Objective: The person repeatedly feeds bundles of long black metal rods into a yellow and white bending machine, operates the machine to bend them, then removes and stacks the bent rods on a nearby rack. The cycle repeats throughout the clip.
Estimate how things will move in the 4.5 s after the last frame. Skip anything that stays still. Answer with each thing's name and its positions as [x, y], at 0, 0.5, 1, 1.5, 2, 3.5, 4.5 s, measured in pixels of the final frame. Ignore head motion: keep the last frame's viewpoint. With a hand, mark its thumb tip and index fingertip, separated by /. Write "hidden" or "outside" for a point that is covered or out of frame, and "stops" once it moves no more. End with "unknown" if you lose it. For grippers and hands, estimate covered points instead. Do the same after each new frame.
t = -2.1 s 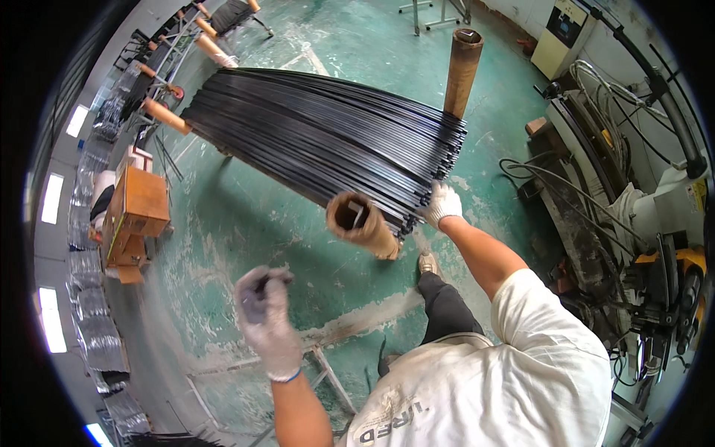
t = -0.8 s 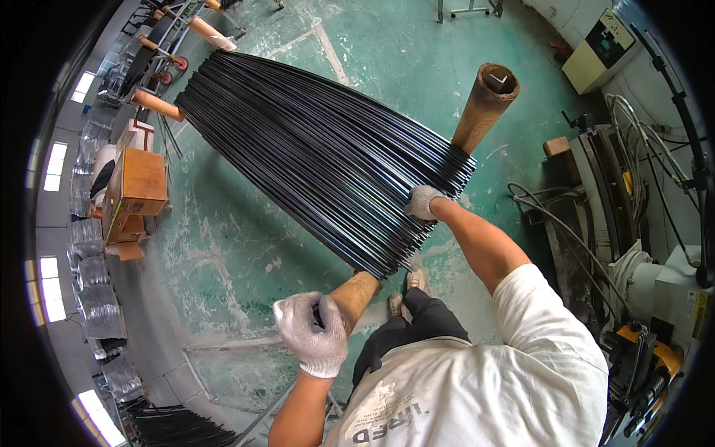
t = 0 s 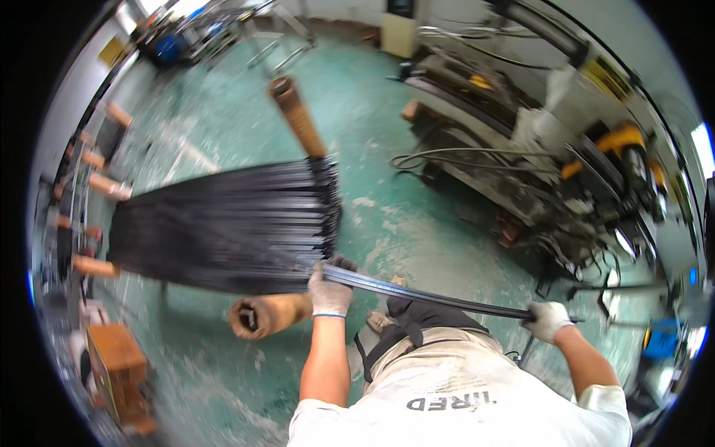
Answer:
bundle of black metal rods: [341, 275] [501, 243] [591, 194] [608, 181] [593, 184] [599, 171] [568, 158]
left hand: [317, 263]/[333, 260] [392, 170]/[394, 166] [521, 91]/[523, 90] [509, 97]/[514, 103] [518, 87]/[526, 92] [535, 101]/[538, 104] [400, 38]/[409, 43]
right hand: [522, 322]/[532, 316] [598, 292]/[600, 285] [619, 243]/[618, 239] [641, 211]/[636, 204] [606, 209]/[605, 204] [609, 237]/[603, 239] [561, 265]/[558, 268]

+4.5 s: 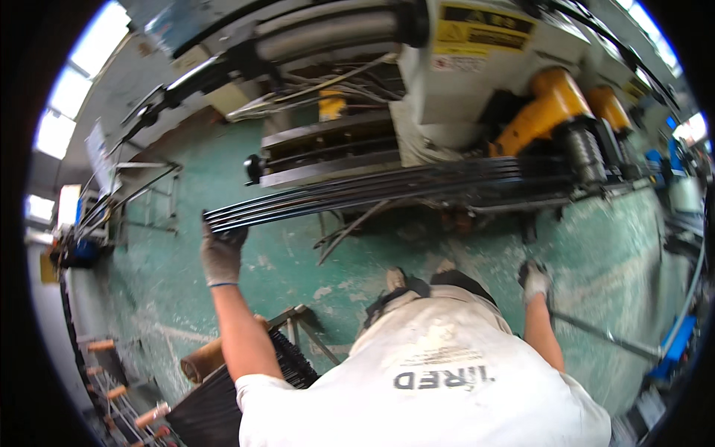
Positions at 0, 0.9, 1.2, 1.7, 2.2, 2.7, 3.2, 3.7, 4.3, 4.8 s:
bundle of black metal rods: [480, 175] [517, 207] [518, 198] [529, 173] [560, 166] [605, 173] [616, 182] [617, 180] stops
left hand: [203, 222]/[215, 210] [380, 222]/[380, 217] [387, 203]/[391, 198] [363, 197]/[378, 179] [332, 169]/[343, 156] outside unknown
right hand: [531, 263]/[528, 266] [528, 233]/[529, 238] [532, 233]/[532, 236] [567, 221]/[563, 219] [603, 170]/[595, 164] [598, 152]/[590, 147] stops

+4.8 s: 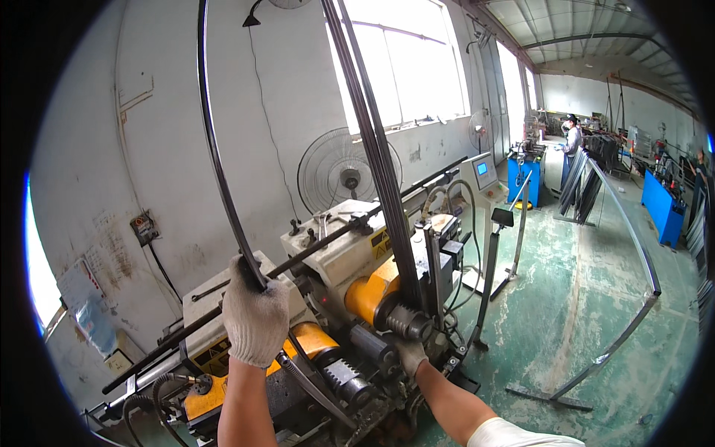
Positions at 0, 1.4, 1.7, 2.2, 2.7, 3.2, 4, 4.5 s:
bundle of black metal rods: [385, 360] [379, 366] [380, 367] [410, 406] outside hidden hidden hidden
left hand: [270, 284]/[256, 265] [271, 326]/[260, 301] [267, 328]/[261, 306] [299, 417]/[268, 395] unknown
right hand: [388, 339]/[388, 331] [381, 356]/[377, 351] [378, 353]/[376, 353] [414, 375]/[418, 365] outside unknown

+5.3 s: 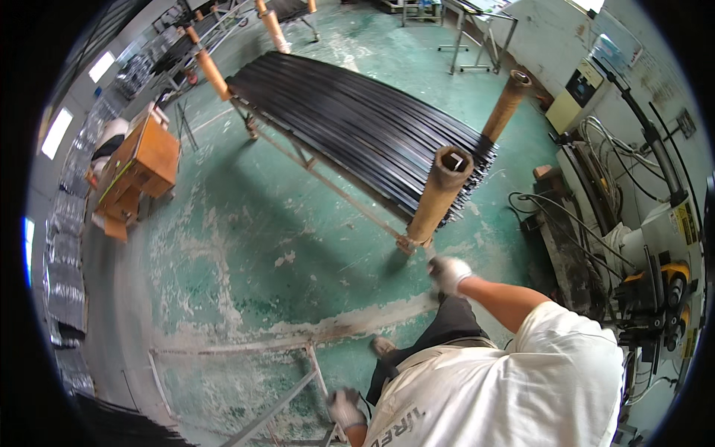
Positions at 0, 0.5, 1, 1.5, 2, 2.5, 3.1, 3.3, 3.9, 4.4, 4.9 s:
bundle of black metal rods: hidden hidden [382, 115] [389, 106] [432, 139] [426, 110] [488, 205] [531, 241] [639, 282] [651, 300] [653, 299]
left hand: [339, 390]/[336, 391] [431, 148]/[421, 145] [422, 154]/[417, 153] [435, 141]/[431, 137] [503, 166]/[507, 157] [520, 216]/[518, 211] [464, 187]/[474, 194] [508, 203]/[510, 208] [642, 215]/[641, 216] [617, 152]/[621, 158] [621, 170]/[623, 175]
right hand: [432, 275]/[430, 266] [448, 173]/[461, 160] [447, 174]/[448, 175] [453, 164]/[460, 167] [513, 220]/[517, 228] [486, 184]/[492, 189] [576, 332]/[583, 336] [586, 343]/[588, 342] [634, 336]/[635, 332] [653, 358]/[651, 356] [660, 327]/[658, 324]

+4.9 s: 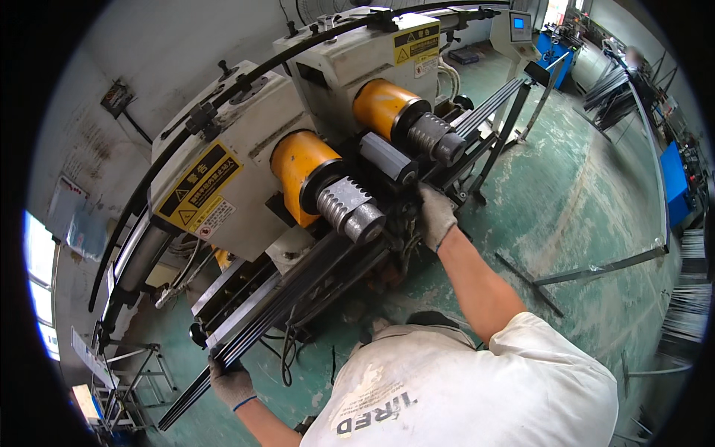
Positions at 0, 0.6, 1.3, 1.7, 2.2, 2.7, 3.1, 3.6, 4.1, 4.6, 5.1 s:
bundle of black metal rods: [369, 229] [373, 225] [351, 242] [312, 274] [275, 303] [268, 306] [258, 315] [269, 305] [298, 289] [316, 274] [379, 251]
left hand: [207, 357]/[210, 349] [207, 351]/[209, 341] [226, 331]/[233, 317] [207, 356]/[207, 347] [173, 398]/[172, 390] [172, 404]/[175, 396] [176, 404]/[176, 391] [182, 395]/[177, 387] [177, 398]/[180, 389] [173, 410]/[178, 397] [301, 366]/[294, 363]
right hand: [416, 183]/[407, 182] [406, 181]/[400, 186] [437, 207]/[434, 207] [448, 266]/[450, 268] [441, 320]/[449, 319] [436, 305]/[440, 306] [429, 315]/[433, 317] [431, 314]/[435, 315] [445, 323]/[452, 324] [410, 327]/[419, 324] [430, 285]/[440, 287]

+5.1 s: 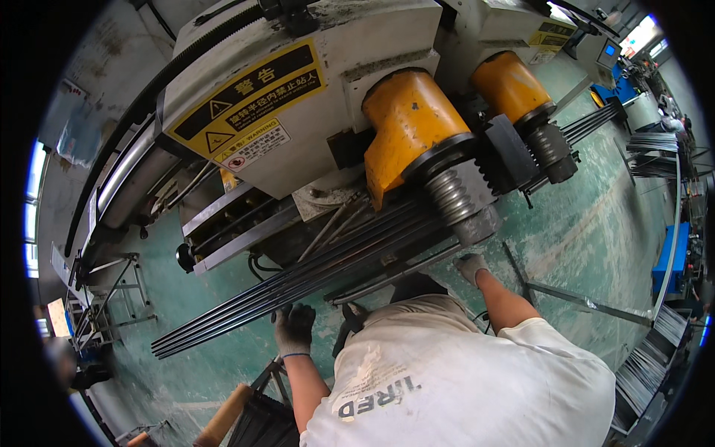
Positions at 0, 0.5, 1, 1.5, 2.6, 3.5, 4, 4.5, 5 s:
bundle of black metal rods: [425, 218] [404, 207] [421, 187] [450, 169] [472, 162] [473, 163] [472, 163] [465, 165] [471, 177]
left hand: [302, 316]/[295, 313] [282, 296]/[290, 289] [239, 313]/[252, 301] [191, 315]/[201, 286] outside outside outside [558, 35]/outside [589, 63]/outside
right hand: [454, 262]/[460, 266] [450, 279]/[455, 279] [488, 233]/[486, 227] [514, 155]/[500, 151] [508, 143]/[506, 130] [506, 144]/[503, 132] [498, 139]/[498, 131] [491, 152]/[486, 142] [492, 157]/[487, 143]

